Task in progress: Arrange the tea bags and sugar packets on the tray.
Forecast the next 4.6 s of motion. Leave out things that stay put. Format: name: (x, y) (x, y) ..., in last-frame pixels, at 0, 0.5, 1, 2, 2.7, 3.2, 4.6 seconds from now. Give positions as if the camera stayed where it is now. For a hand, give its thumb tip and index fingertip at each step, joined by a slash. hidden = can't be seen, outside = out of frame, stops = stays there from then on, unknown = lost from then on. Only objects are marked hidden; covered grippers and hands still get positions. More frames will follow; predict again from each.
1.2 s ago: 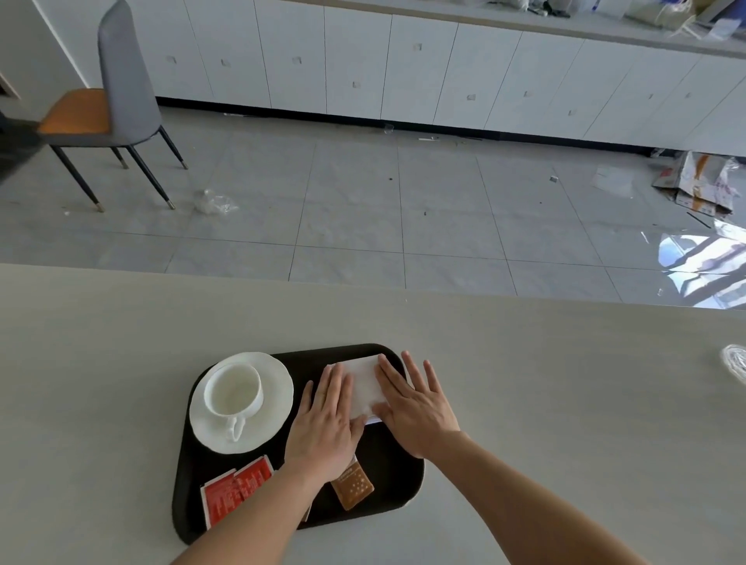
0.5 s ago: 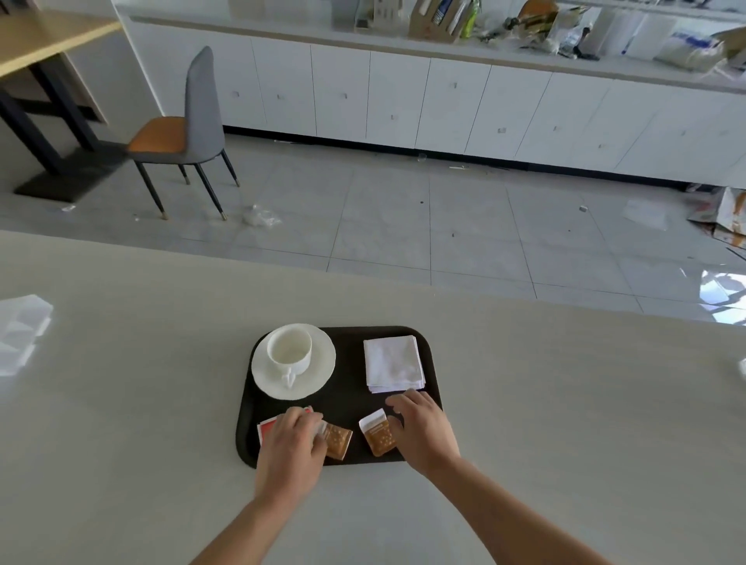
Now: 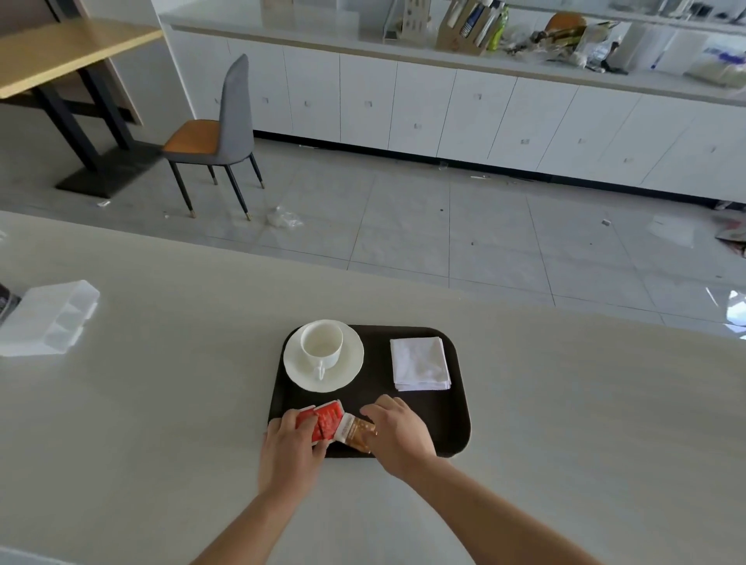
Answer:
red tea bag: (305, 419) (321, 415) (322, 412) (331, 418) (334, 422) (335, 418) hidden
red tea bag: (329, 419) (342, 418) (347, 419) (370, 425) (356, 417) (350, 419) (374, 428)
left hand: (326, 447)/(318, 422) (338, 445)/(329, 426) (341, 442)/(335, 416) (341, 430)/(326, 410) (324, 417)/(317, 404) (335, 415)/(334, 420) (361, 423)/(358, 411)
right hand: (362, 427)/(359, 409) (358, 428)/(379, 423) (418, 418)/(427, 422) (373, 414)/(373, 397) (360, 414)/(361, 395) (348, 424)/(350, 403) (412, 425)/(413, 409)

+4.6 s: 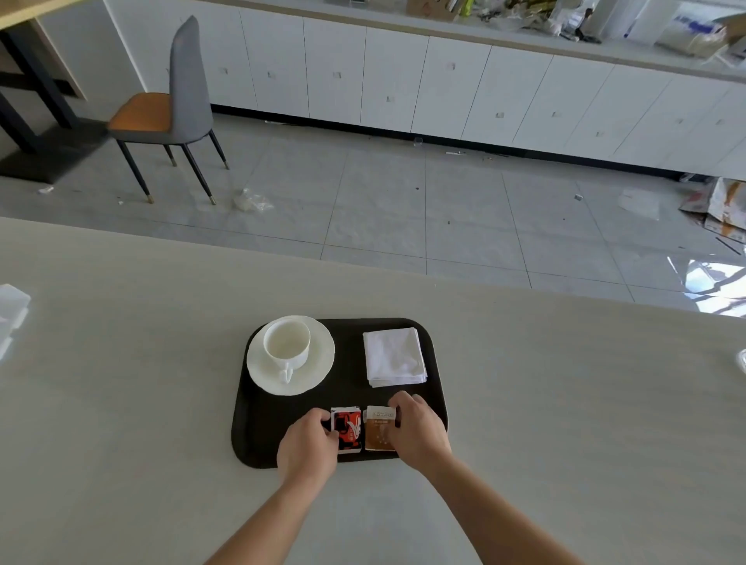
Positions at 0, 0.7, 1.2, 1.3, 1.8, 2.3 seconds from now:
red tea bag: (347, 429) (375, 429) stops
brown sugar packet: (379, 429) (405, 428) stops
left hand: (334, 426)/(330, 413) (361, 424)/(357, 412) (369, 419)/(354, 398) (372, 416)/(357, 393) (373, 414)/(366, 402) (367, 420)/(358, 402)
right hand: (388, 423)/(389, 406) (414, 408)/(410, 402) (411, 410)/(408, 392) (410, 411)/(407, 391) (408, 410)/(403, 399) (416, 413)/(410, 398)

